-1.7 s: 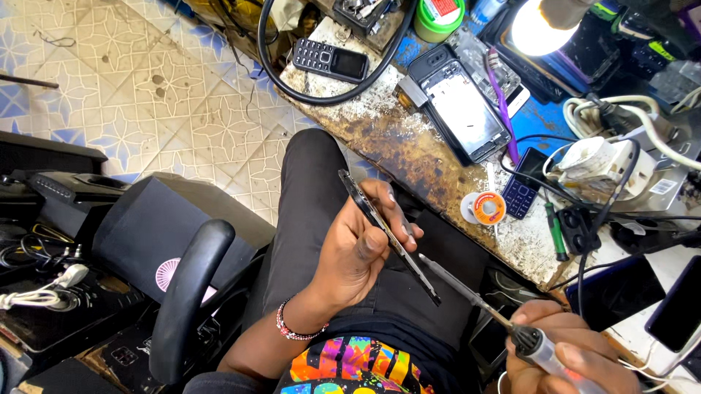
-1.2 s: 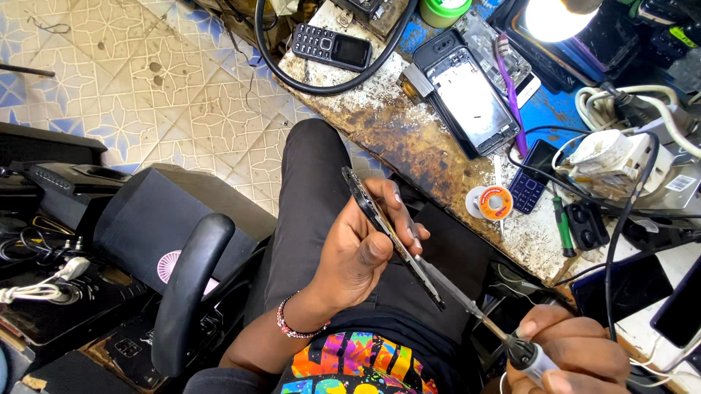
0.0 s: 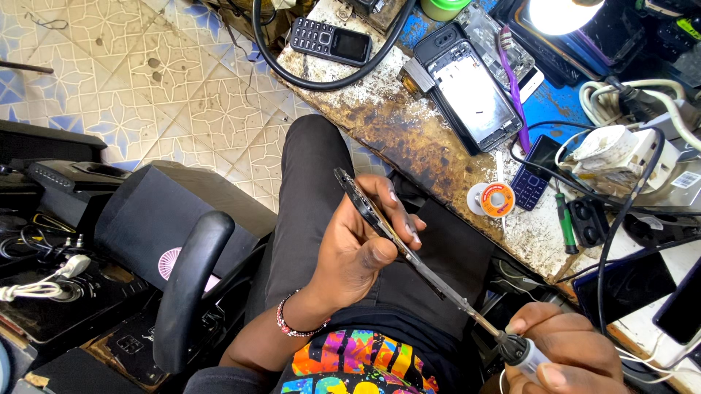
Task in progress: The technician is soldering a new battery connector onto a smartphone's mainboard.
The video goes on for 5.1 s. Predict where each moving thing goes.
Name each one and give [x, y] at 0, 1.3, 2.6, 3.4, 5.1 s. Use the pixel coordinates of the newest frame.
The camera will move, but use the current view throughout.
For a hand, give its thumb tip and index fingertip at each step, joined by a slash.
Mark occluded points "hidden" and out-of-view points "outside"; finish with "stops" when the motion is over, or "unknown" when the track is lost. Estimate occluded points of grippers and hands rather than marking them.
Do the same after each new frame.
opened black smartphone with exposed mainboard: [390, 233] [389, 234] [388, 217] [395, 222] [395, 223]
soldering iron with clear handle: [512, 347] [513, 347] [574, 305] [562, 265] [537, 287]
left hand: [386, 249]/[392, 202] [387, 248]/[391, 200] [385, 208]/[389, 192] [393, 210]/[394, 195] [388, 205]/[392, 193]
right hand: [526, 365]/[547, 365] [523, 376]/[546, 371] [610, 326]/[611, 321] [589, 272]/[578, 269] [568, 300]/[523, 289]

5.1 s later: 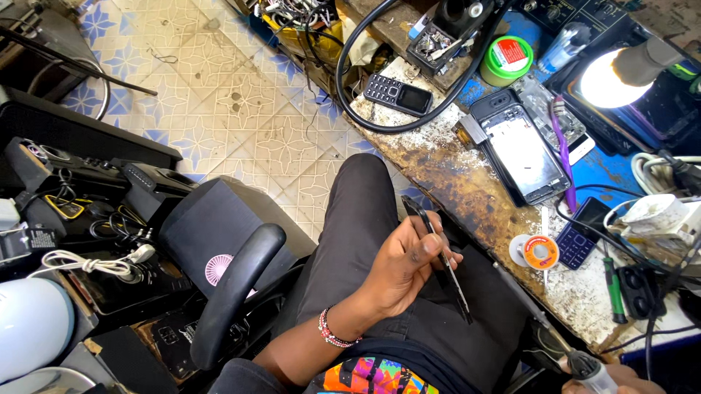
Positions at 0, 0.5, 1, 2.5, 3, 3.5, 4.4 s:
soldering iron with clear handle: [579, 363] outside [548, 389] outside outside outside [533, 389]
left hand: [434, 240]/[437, 232] [433, 250]/[440, 234] [429, 257]/[434, 241] [433, 266]/[427, 240] [430, 266]/[423, 242] [422, 264]/[434, 249] [427, 268]/[433, 251]
right hand: [616, 384]/[563, 363] [557, 384]/outside outside/[570, 386] outside outside outside outside

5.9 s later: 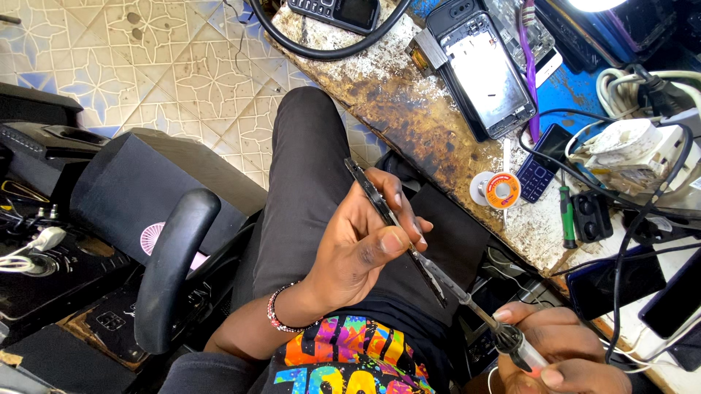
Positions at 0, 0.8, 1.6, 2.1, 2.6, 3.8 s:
opened black smartphone with exposed mainboard: [396, 231] [396, 231] [396, 230] [398, 229] [406, 238] [418, 235]
soldering iron with clear handle: [508, 338] [509, 338] [508, 338] [508, 338] [674, 342] [657, 355]
left hand: [396, 236]/[396, 206] [399, 237]/[396, 207] [400, 237]/[395, 207] [402, 235]/[397, 206] [404, 245]/[405, 212] [414, 234]/[412, 208]
right hand: [535, 350]/[546, 369] [543, 350]/[551, 364] [554, 359]/[554, 375] [554, 362]/[555, 374] [658, 377]/[644, 354] outside

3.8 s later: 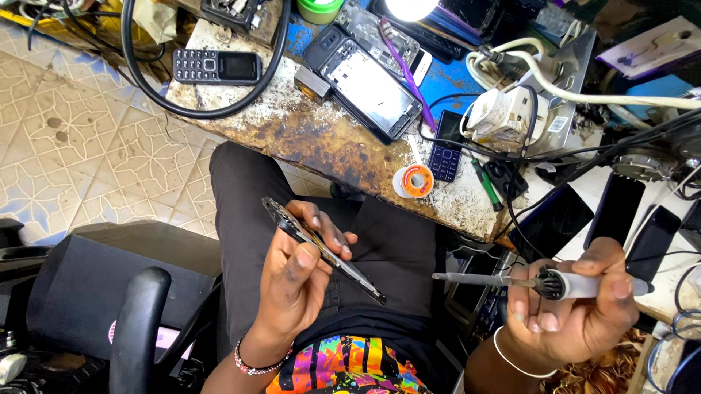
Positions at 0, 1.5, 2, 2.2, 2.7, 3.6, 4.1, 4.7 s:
soldering iron with clear handle: [548, 285] [490, 222] [490, 221] [489, 222] [503, 250] [461, 321] [452, 314] [453, 314]
left hand: [310, 251]/[317, 226] [307, 247]/[311, 225] [306, 245]/[310, 226] [305, 247]/[309, 225] [307, 246]/[311, 227] [320, 261]/[321, 235] stops
right hand: [615, 280]/[580, 275] [525, 220]/[511, 227] [525, 218]/[510, 226] [525, 219]/[509, 226] [547, 251]/[531, 252] [498, 349]/[503, 345] [486, 359]/[483, 344] [484, 350]/[483, 337]

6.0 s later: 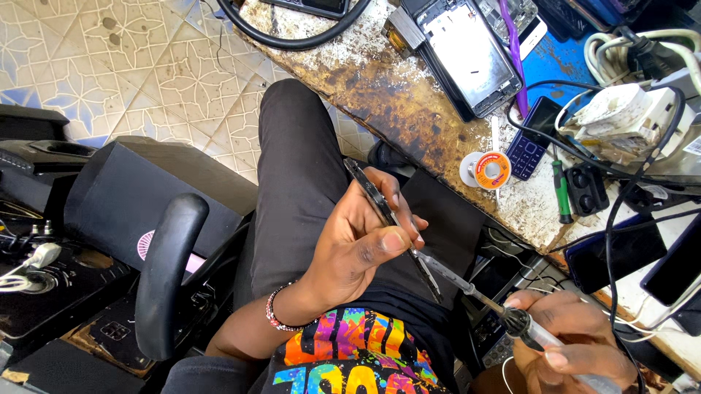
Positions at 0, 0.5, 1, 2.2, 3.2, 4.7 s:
right hand: [542, 368]/[548, 355] [549, 383]/[550, 358] [546, 372]/[554, 357] [544, 364]/[551, 354] [555, 377]/[550, 351] [546, 370]/[553, 354]

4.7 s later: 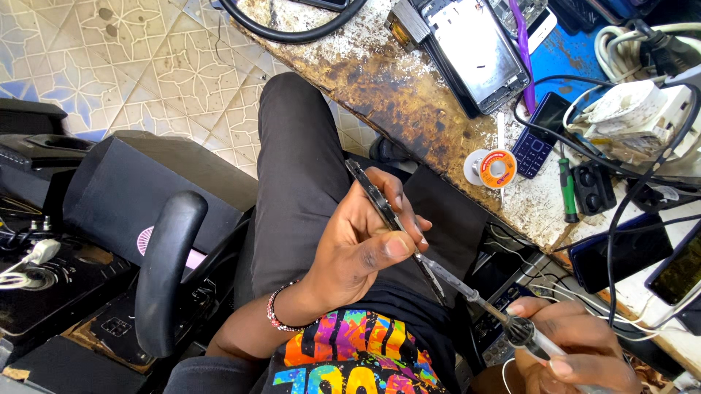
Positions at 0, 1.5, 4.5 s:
opened black smartphone with exposed mainboard: [396, 230] [398, 231] [414, 233]
left hand: [406, 244]/[397, 207] [407, 247]/[398, 207] [418, 227]/[411, 200]

